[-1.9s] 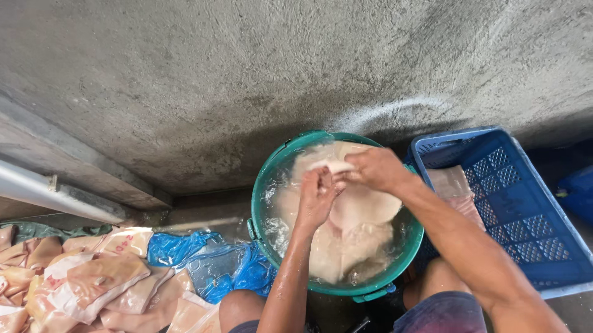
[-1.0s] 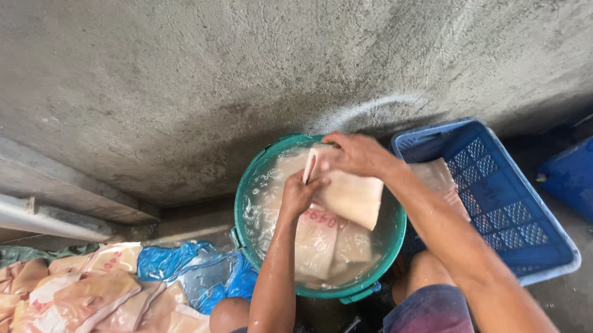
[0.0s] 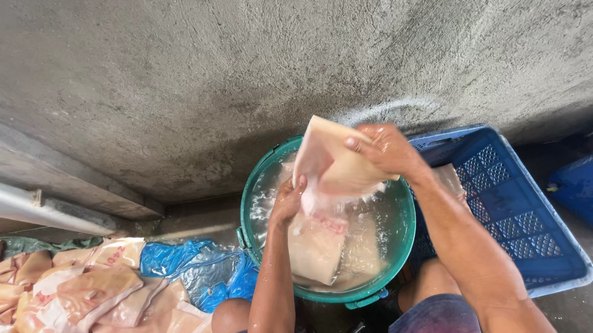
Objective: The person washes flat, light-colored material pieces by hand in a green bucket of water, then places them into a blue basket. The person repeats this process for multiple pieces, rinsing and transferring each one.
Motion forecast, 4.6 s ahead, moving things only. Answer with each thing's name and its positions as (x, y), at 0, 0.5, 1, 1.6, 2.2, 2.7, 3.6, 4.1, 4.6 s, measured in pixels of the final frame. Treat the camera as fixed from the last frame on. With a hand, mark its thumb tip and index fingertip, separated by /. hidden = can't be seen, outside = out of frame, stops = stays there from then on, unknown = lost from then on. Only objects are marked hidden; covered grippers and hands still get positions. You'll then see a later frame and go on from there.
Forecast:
pale pork skin sheet: (335, 165) (333, 187) (362, 179) (444, 189) (409, 168) (486, 183) (451, 258) (434, 250) (456, 243)
left hand: (306, 177)/(310, 177) (337, 197)/(325, 180) (358, 189)/(330, 153) (431, 188)/(420, 160) (397, 191)/(392, 166) (463, 198)/(466, 169) (440, 263)/(438, 247) (428, 258)/(425, 224) (479, 238)/(470, 193)
right hand: (346, 143)/(356, 148) (323, 174)/(336, 157) (359, 163)/(375, 155) (469, 163)/(500, 158) (433, 150)/(481, 148) (552, 159)/outside (498, 233)/(505, 243) (479, 240)/(484, 239) (492, 224)/(495, 220)

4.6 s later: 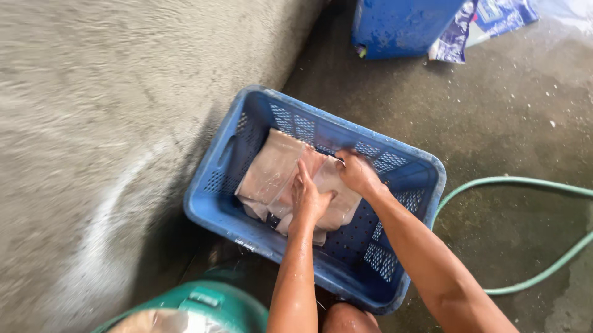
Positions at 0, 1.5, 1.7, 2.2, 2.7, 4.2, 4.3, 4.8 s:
pale pork skin sheet: (332, 196) (306, 319) stops
left hand: (336, 193)/(295, 158) outside outside outside outside outside outside outside
right hand: (337, 164)/(338, 154) outside outside outside outside outside outside outside

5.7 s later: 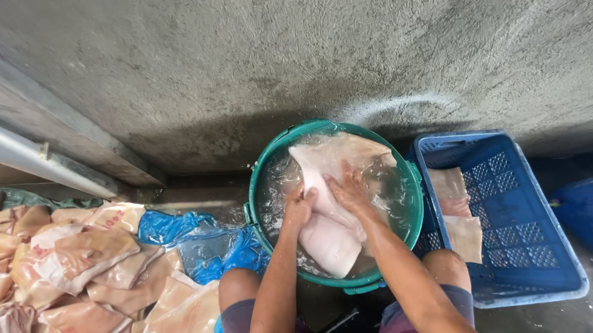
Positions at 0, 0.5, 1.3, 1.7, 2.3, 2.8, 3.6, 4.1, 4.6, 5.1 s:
pork skin sheet stamped 04957: (326, 208) (336, 198) (321, 194) (324, 201) (315, 183) (321, 194) (340, 187) (316, 174) (316, 173) (334, 165)
left hand: (315, 190)/(311, 179) (327, 199)/(320, 191) (307, 188)/(310, 180) (312, 191)/(311, 178) (296, 179)/(314, 182) (286, 176)/(308, 170) (332, 198)/(330, 192) (295, 178)/(314, 186) (310, 200)/(302, 174) (322, 192)/(305, 176)
right hand: (329, 176)/(344, 164) (346, 169)/(352, 155) (313, 212)/(307, 192) (332, 191)/(350, 170) (312, 202)/(314, 180) (315, 193)/(328, 169) (353, 164)/(358, 153) (310, 208)/(307, 183) (339, 215)/(332, 193) (360, 155)/(357, 152)

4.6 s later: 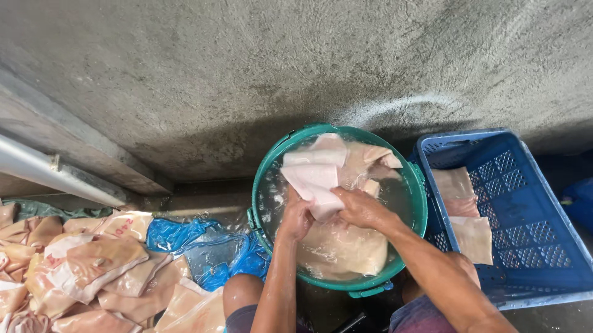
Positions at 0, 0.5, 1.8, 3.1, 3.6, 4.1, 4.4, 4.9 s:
pork skin sheet stamped 04957: (315, 178) (334, 169) (334, 173) (415, 179) (506, 182) (548, 239) (488, 268) (455, 275)
left hand: (310, 205)/(301, 179) (322, 196)/(305, 181) (323, 186)/(323, 176) (374, 199)/(371, 189) (441, 192)/(436, 186) (497, 235)/(489, 233) (466, 263)/(457, 258) (447, 272)/(443, 262)
right hand: (339, 218)/(332, 196) (359, 157)/(356, 154) (334, 168)/(335, 138) (431, 171)/(441, 153) (543, 172)/(563, 161) outside (529, 255)/(537, 262) (490, 270)/(490, 269)

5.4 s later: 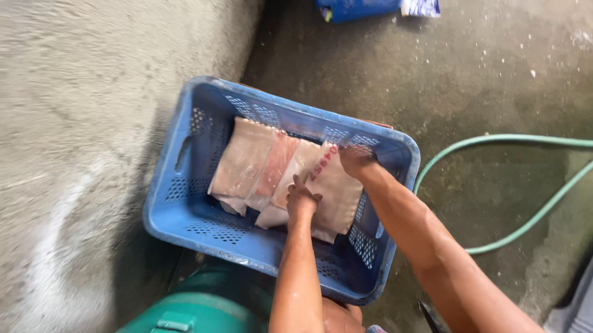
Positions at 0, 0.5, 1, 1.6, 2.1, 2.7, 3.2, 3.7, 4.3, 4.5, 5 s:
pork skin sheet stamped 04957: (334, 192) (324, 231) stops
left hand: (321, 197)/(293, 175) (252, 217)/(199, 186) outside outside outside outside outside outside outside outside outside
right hand: (344, 150)/(340, 143) (229, 214)/(222, 191) outside outside outside outside outside outside outside outside outside

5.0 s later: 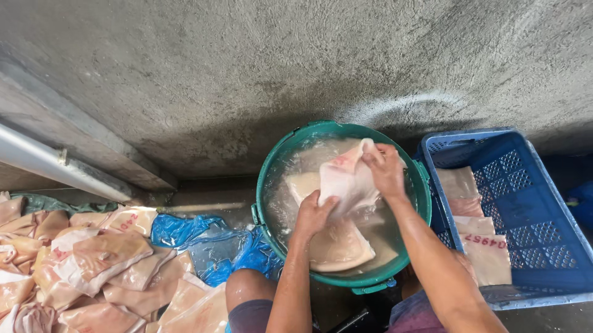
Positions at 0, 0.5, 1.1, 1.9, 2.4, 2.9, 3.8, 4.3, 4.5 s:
pork skin sheet with red stamp: (347, 182) (326, 192) (331, 207) (302, 178) (334, 178) (316, 173) (335, 194) (331, 186) (330, 184)
left hand: (335, 201)/(329, 197) (317, 202)/(318, 201) (316, 204)/(318, 200) (307, 187)/(304, 185) (326, 199)/(322, 198) (314, 190)/(318, 192) (323, 190)/(322, 190) (295, 179)/(314, 179) (293, 180)/(312, 179)
right hand: (366, 156)/(374, 146) (330, 194)/(326, 183) (313, 198)/(317, 201) (322, 201)/(329, 171) (355, 163)/(355, 152) (318, 196)/(316, 182) (336, 188)/(339, 170) (312, 205)/(309, 183) (315, 199)/(318, 175)

